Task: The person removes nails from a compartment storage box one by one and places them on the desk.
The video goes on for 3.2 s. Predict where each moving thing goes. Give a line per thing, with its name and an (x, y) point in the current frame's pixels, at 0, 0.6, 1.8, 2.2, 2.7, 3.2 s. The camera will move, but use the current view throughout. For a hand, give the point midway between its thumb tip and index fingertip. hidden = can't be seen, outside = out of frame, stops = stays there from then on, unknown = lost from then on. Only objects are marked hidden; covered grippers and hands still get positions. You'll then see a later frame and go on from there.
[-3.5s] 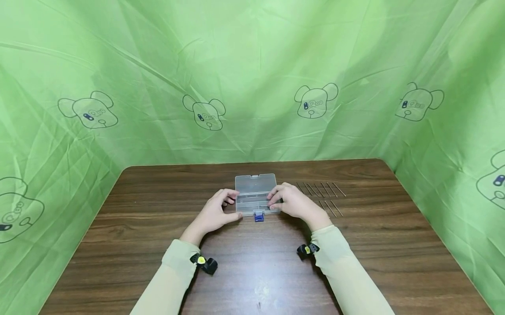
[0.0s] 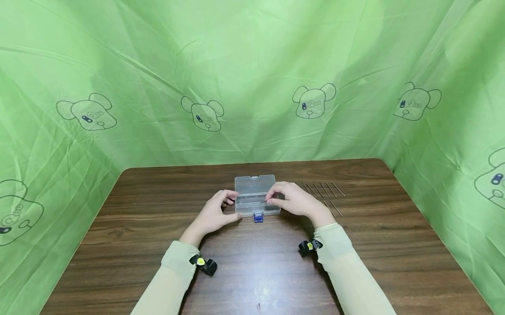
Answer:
metal nail: (266, 201) (275, 191) (339, 195) (341, 203) (342, 207) (341, 209)
right hand: (266, 203) (276, 194) (341, 197) (343, 202) (343, 207) (343, 209)

